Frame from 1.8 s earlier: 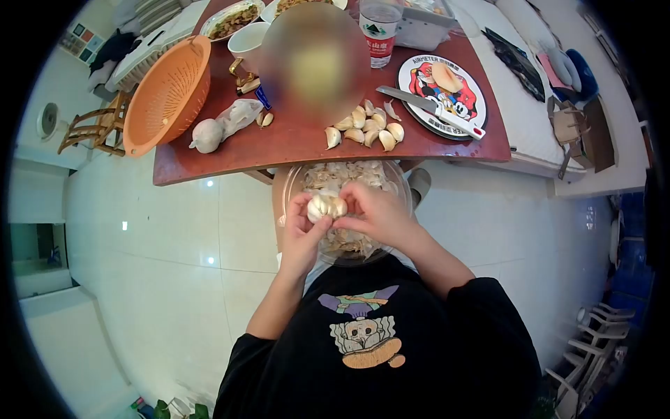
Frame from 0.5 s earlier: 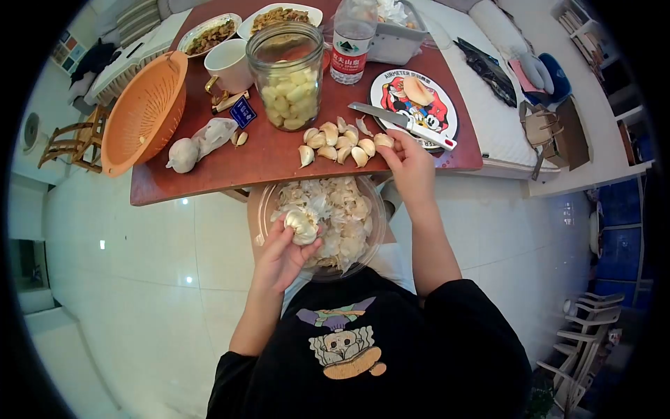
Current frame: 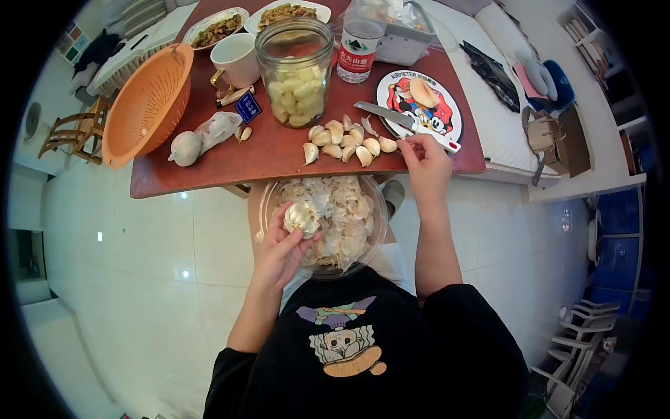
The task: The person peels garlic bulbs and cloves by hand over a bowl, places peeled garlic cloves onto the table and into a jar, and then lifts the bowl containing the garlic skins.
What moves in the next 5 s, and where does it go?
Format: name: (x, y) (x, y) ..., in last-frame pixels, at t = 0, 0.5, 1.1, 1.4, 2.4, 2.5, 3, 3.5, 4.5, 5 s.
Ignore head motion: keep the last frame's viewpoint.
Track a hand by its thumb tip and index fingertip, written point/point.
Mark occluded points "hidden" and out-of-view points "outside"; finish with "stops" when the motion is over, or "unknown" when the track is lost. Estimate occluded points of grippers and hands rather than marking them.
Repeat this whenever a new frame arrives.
garlic bulb: (301, 219) (289, 219) (309, 227) (316, 225) (319, 230) (319, 229) (318, 233) (308, 232) (299, 222) (305, 225)
left hand: (299, 230)/(295, 203) (287, 231)/(278, 204) (316, 242)/(307, 209) (318, 240)/(312, 215) (322, 242)/(314, 220) (323, 241)/(314, 221) (313, 241)/(310, 220) (309, 238)/(307, 216) (300, 237)/(291, 208) (309, 231)/(303, 207)
right hand: (401, 142)/(408, 144) (326, 222)/(326, 213) (316, 235)/(316, 209) (315, 227)/(321, 215) (321, 234)/(324, 214) (321, 232)/(327, 217) (327, 214)/(327, 214) (333, 227)/(323, 219) (311, 158)/(307, 148) (318, 241)/(319, 221)

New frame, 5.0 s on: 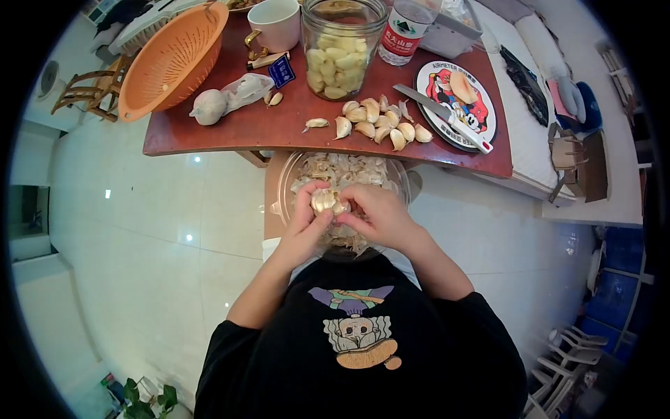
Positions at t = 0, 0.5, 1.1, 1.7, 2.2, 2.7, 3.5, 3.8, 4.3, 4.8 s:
garlic bulb: (328, 202) (334, 210) (318, 202) (324, 198) (325, 195) (334, 219) (332, 196) (332, 190) (341, 194) (335, 199)
unpeeled garlic clove: hidden hidden (364, 173) (374, 93) stops
left hand: (331, 209)/(328, 182) (331, 207)/(338, 199) (301, 191)/(320, 185) (311, 196)/(322, 179) (323, 204)/(315, 177) (329, 198)/(336, 200) (313, 181)/(334, 179) (314, 185)/(331, 175) (331, 196)/(336, 183) (318, 186)/(336, 185)
right hand: (340, 221)/(344, 200) (344, 203)/(342, 197) (373, 167)/(358, 167) (382, 89)/(382, 79) (347, 215)/(351, 188) (335, 221)/(338, 210) (405, 122)/(406, 103) (406, 126)/(412, 102) (347, 210)/(352, 192) (381, 169)/(364, 176)

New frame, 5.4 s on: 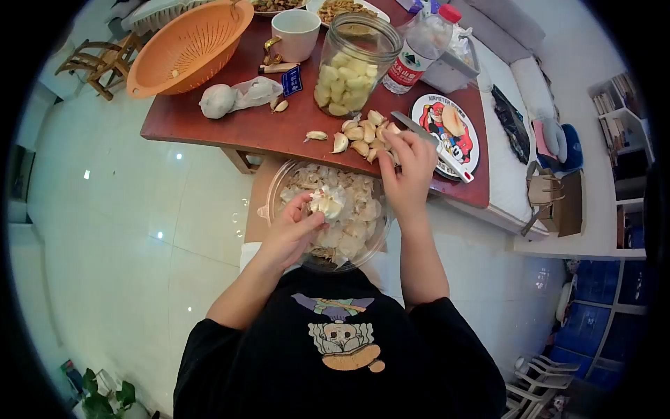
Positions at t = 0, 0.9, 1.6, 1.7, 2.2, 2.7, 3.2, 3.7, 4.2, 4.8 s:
garlic bulb: (329, 203) (331, 224) (331, 207) (332, 206) (327, 220) (324, 215) (313, 210) (319, 215) (320, 227) (319, 222)
unpeeled garlic clove: hidden hidden hidden hidden hidden (343, 200) (334, 136) (337, 124) stops
unpeeled garlic clove: hidden hidden hidden hidden hidden hidden hidden hidden (335, 205) (360, 120)
left hand: (319, 213)/(321, 193) (325, 209)/(328, 212) (322, 202)/(327, 206) (324, 200)/(330, 201) (327, 212)/(331, 216) (319, 198)/(328, 202) (311, 197)/(323, 198) (322, 206)/(328, 203) (325, 212)/(332, 215) (303, 188)/(338, 192)
right hand: (376, 155)/(385, 140) (325, 228)/(338, 220) (341, 204)/(334, 201) (346, 199)/(336, 199) (332, 222)/(339, 212) (346, 197)/(343, 200) (339, 148)/(346, 136) (324, 201)/(320, 185) (338, 196)/(334, 200) (364, 129)/(369, 120)

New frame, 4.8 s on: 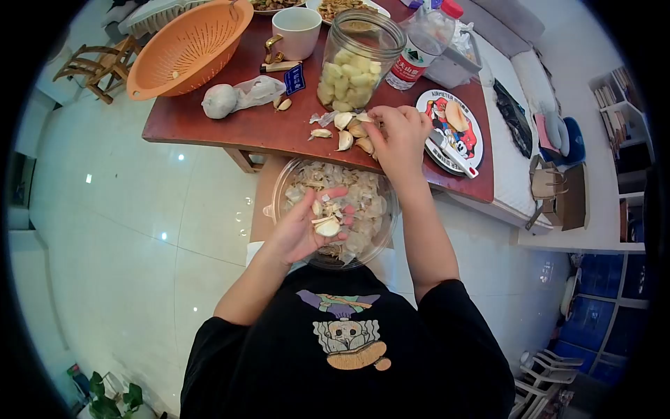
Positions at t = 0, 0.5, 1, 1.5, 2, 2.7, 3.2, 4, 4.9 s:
garlic bulb: (326, 220) (327, 221) (328, 211) (337, 206) (336, 215) (322, 208) (338, 207) hidden hidden
unpeeled garlic clove: hidden hidden hidden hidden hidden (344, 212) (385, 117) (372, 117) hidden
left hand: (309, 186)/(344, 190) (308, 183)/(341, 187) (324, 203)/(337, 186) (330, 197)/(339, 190) (334, 204)/(334, 205) (321, 188)/(325, 196) (329, 198)/(332, 198) (326, 196)/(329, 200) (339, 215)/(336, 211)
right hand: (369, 126)/(374, 117) (327, 213)/(326, 201) (381, 125)/(388, 114) (340, 220)/(344, 202) (337, 224)/(346, 220) (348, 213)/(341, 206) (386, 127)/(396, 124) (338, 215)/(343, 215) (401, 156)/(412, 153)

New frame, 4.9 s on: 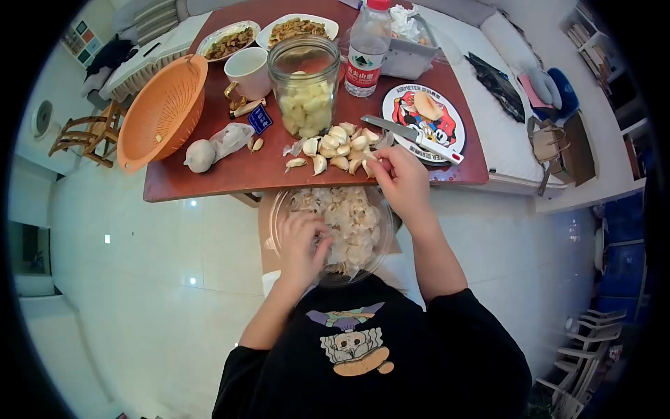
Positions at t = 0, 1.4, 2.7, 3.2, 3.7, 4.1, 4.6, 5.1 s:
left hand: (329, 235)/(325, 232) (325, 235)/(325, 224) (321, 235)/(319, 228) (326, 236)/(324, 227) (322, 231)/(321, 225) (310, 227)/(312, 222) (313, 226)/(313, 221) (314, 237)/(317, 235)
right hand: (371, 165)/(380, 159) (335, 230)/(336, 229) (333, 231)/(332, 232) (332, 231)/(331, 232) (336, 228)/(339, 222) (333, 225)/(332, 224) (328, 231)/(332, 227) (334, 236)/(335, 243)

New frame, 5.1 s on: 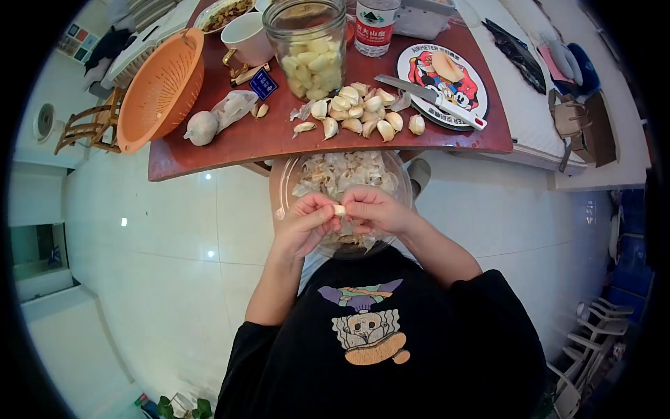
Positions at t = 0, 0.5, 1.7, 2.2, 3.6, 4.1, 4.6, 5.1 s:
small thin garlic clove: (339, 211) (326, 193) (336, 200) (288, 73) hidden hidden hidden hidden
tiny garlic clove: hidden hidden hidden hidden hidden (384, 131) (342, 181) (333, 194)
left hand: (325, 207)/(329, 205) (320, 196)/(320, 187) (325, 198)/(334, 206) (285, 85)/(272, 78) (338, 199)/(338, 190) (357, 176)/(361, 164) (332, 177)/(345, 172) (325, 189)/(333, 186)
right hand: (347, 206)/(348, 214) (344, 201)/(353, 195) (345, 204)/(346, 204) (358, 202)/(351, 189) (396, 135)/(403, 120) (391, 140)/(395, 128) (358, 195)/(357, 184) (343, 202)/(344, 197)

